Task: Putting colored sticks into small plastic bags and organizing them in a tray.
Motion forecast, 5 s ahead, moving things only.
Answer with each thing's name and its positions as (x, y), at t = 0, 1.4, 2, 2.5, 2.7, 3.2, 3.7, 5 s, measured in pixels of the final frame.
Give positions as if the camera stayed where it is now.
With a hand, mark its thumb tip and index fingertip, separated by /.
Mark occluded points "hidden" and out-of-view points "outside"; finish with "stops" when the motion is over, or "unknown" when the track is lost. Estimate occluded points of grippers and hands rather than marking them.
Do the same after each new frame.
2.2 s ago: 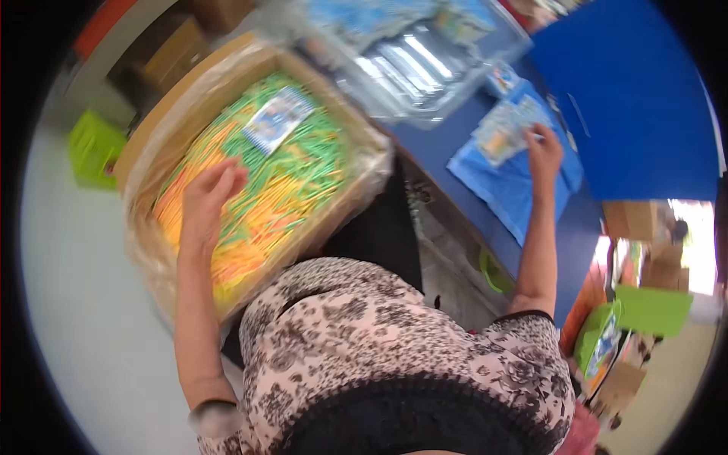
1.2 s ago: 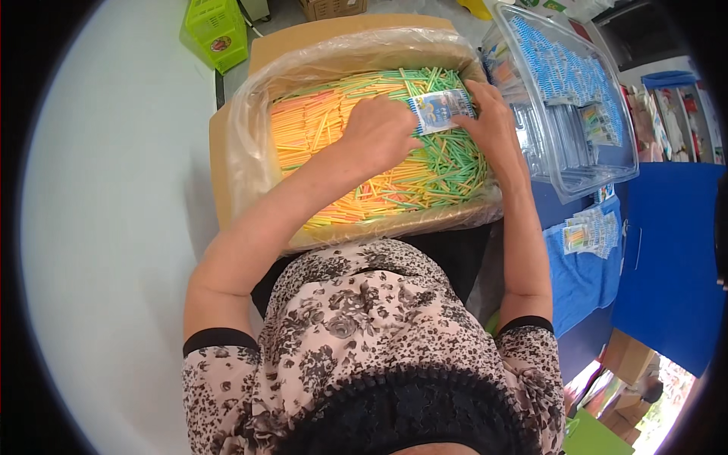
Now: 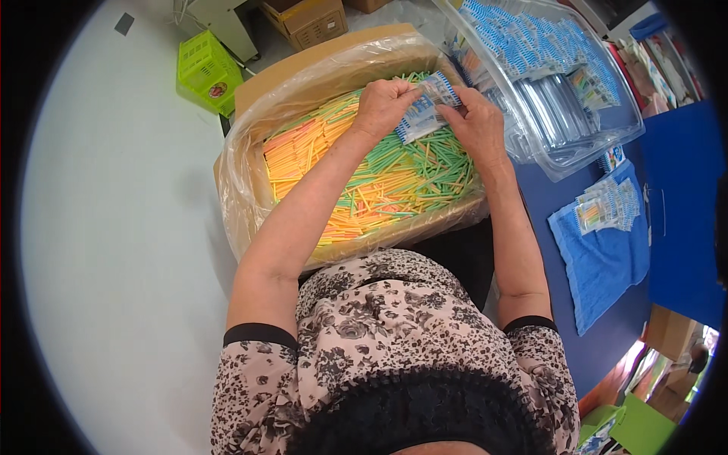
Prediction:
small blue-edged plastic bag: (429, 99) (245, 121) (242, 122) (307, 185) stops
bundle of orange sticks: hidden hidden (351, 109) (364, 115) (350, 135) (347, 128) (348, 140) (372, 135)
left hand: (419, 94)/(413, 96) (272, 106)/(281, 104) (280, 106)/(293, 100) (356, 137)/(351, 120) (352, 104)/(375, 113) (374, 123)/(379, 134) (356, 113)/(366, 114) (391, 148)/(387, 130)
right hand: (443, 108)/(453, 86) (360, 118)/(356, 115) (354, 105)/(355, 104) (356, 110)/(356, 111) (352, 141)/(353, 137) (368, 158)/(342, 102) (365, 171)/(332, 106) (351, 151)/(362, 130)

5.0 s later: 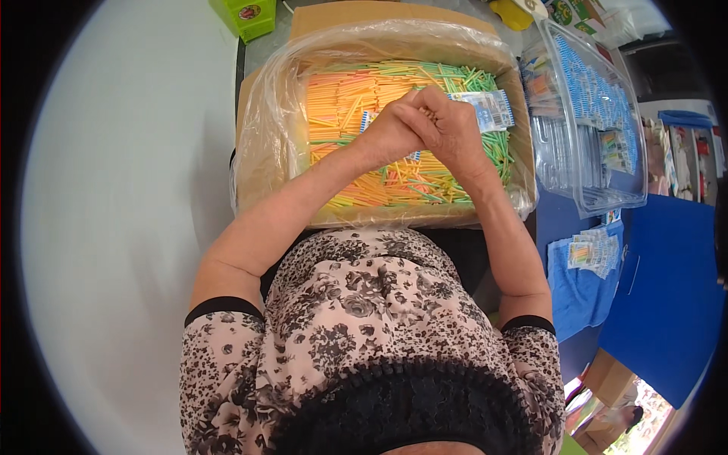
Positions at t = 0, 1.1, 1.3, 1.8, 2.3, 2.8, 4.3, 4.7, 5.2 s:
small blue-edged plastic bag: (387, 134) (394, 138) (393, 142) (419, 132) (430, 129) (439, 134) (577, 252) stops
bundle of orange sticks: (428, 115) (459, 125) (454, 134) (455, 167) (460, 164) (476, 137) hidden hidden hidden
left hand: (443, 134)/(444, 116) (387, 133)/(386, 118) (389, 136)/(384, 123) (415, 120)/(404, 116) (428, 131)/(432, 124) (428, 138)/(430, 135) (526, 269)/(545, 253) (558, 253)/(583, 230) (558, 258)/(586, 223)
right hand: (401, 121)/(418, 106) (462, 96)/(470, 116) (454, 103)/(462, 122) (434, 146)/(458, 153) (444, 134)/(459, 148) (470, 99)/(481, 120) (585, 250)/(586, 249) (609, 260)/(606, 261) (613, 256)/(611, 255)

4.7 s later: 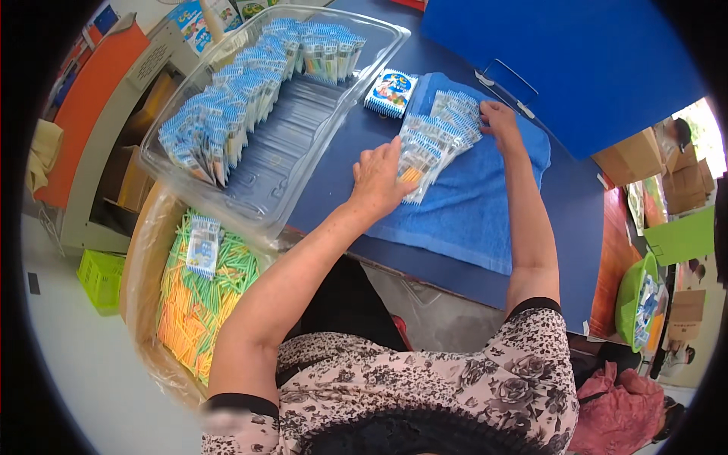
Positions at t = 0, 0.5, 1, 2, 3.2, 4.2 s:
small blue-edged plastic bag: (414, 171) (422, 167) (432, 166) hidden hidden hidden
stack of filled plastic bags: (439, 139) (445, 138) (440, 146) (450, 157) (438, 162) (336, 59)
left hand: (409, 186)/(399, 139) (417, 185)/(399, 126) (439, 183)/(427, 120) (442, 203)/(429, 127) (442, 189)/(422, 132) (289, 182)/(282, 181)
right hand: (481, 101)/(482, 103) (471, 99)/(471, 100) (441, 127)/(441, 118) (446, 194)/(458, 126) (439, 182)/(438, 143) (321, 58)/(333, 33)

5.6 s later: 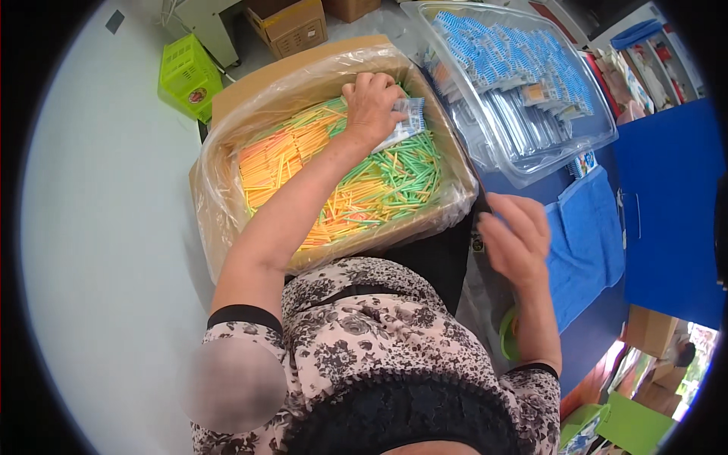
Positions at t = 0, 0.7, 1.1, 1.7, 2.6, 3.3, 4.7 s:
small blue-edged plastic bag: (400, 121) (370, 140) (271, 114) (276, 111) (326, 161) (321, 131) (331, 135)
bundle of orange sticks: hidden hidden hidden hidden (312, 119) (358, 109) (325, 147)
left hand: (402, 115)/(400, 99) (365, 127)/(368, 133) (269, 110)/(273, 119) (260, 110)/(268, 119) (315, 155)/(319, 153) (310, 141)/(313, 136) (320, 144)/(331, 138)
right hand: (491, 222)/(492, 214) (389, 137)/(396, 134) (315, 149)/(325, 147) (311, 133)/(310, 132) (307, 133)/(309, 127) (349, 75)/(358, 89) (331, 137)/(333, 125)

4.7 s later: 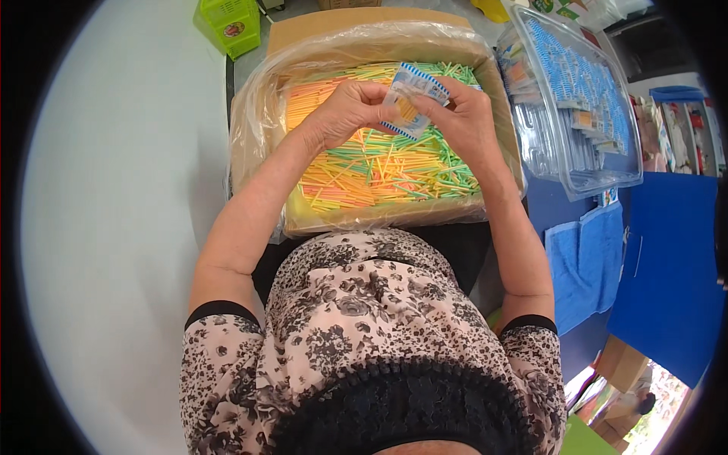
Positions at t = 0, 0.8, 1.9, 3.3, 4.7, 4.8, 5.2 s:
small blue-edged plastic bag: (412, 101) (604, 250) (600, 246) stops
small blue-edged plastic bag: (459, 103) (459, 103) (411, 73) (303, 63) (350, 91) (351, 91) (355, 95)
bundle of orange sticks: hidden hidden hidden (358, 87) (421, 92) stops
left hand: (401, 106)/(409, 104) (412, 111)/(406, 96) (401, 90)/(403, 88) (298, 63)/(311, 60) (349, 90)/(354, 91) (349, 88)/(355, 91) (350, 102)/(352, 93)
right hand: (417, 102)/(418, 92) (610, 249)/(611, 248) (432, 81)/(436, 85) (356, 95)/(357, 96) (418, 83)/(412, 80) (419, 86)/(413, 85) (416, 82)/(410, 82)

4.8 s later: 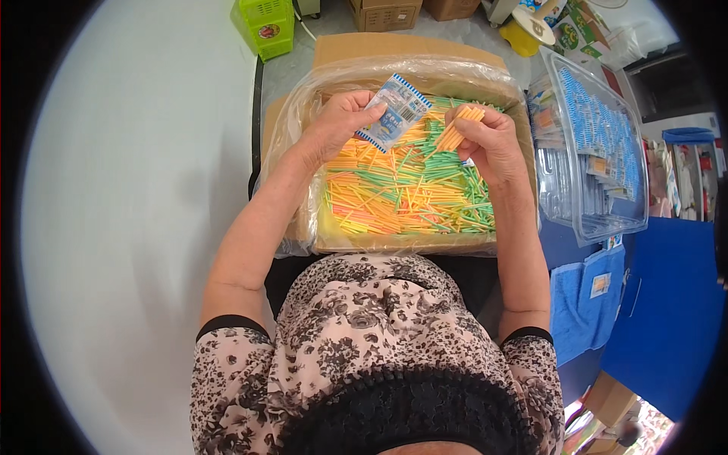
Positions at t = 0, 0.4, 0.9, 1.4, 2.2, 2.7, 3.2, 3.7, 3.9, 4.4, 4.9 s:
small blue-edged plastic bag: (392, 113) (396, 117) (407, 120) (406, 119) (404, 106) (389, 85) (369, 66) (380, 72) (396, 84) (412, 108) (421, 110)
bundle of orange sticks: (458, 127) (456, 125) (461, 104) (454, 97) (401, 119) (391, 99) (373, 78) (382, 83) (398, 97) (406, 111) (414, 126)
few yellow sticks: hidden hidden hidden hidden hidden hidden hidden (416, 114) (459, 84) (453, 102) hidden
left hand: (389, 108)/(393, 111) (388, 123)/(390, 113) (393, 127)/(397, 115) (392, 124)/(397, 113) (393, 103)/(407, 103) (394, 100)/(403, 92) (366, 72)/(374, 65) (372, 75)/(384, 70) (385, 87)/(398, 85) (406, 112)/(414, 111) (409, 107)/(422, 111)
right hand: (459, 119)/(452, 116) (457, 115)/(450, 114) (462, 90)/(454, 91) (453, 87)/(449, 86) (441, 110)/(440, 75) (428, 97)/(426, 90) (384, 132)/(377, 135) (432, 128)/(428, 124) (471, 101)/(461, 97) (472, 104)/(470, 105) (447, 91)/(447, 82)

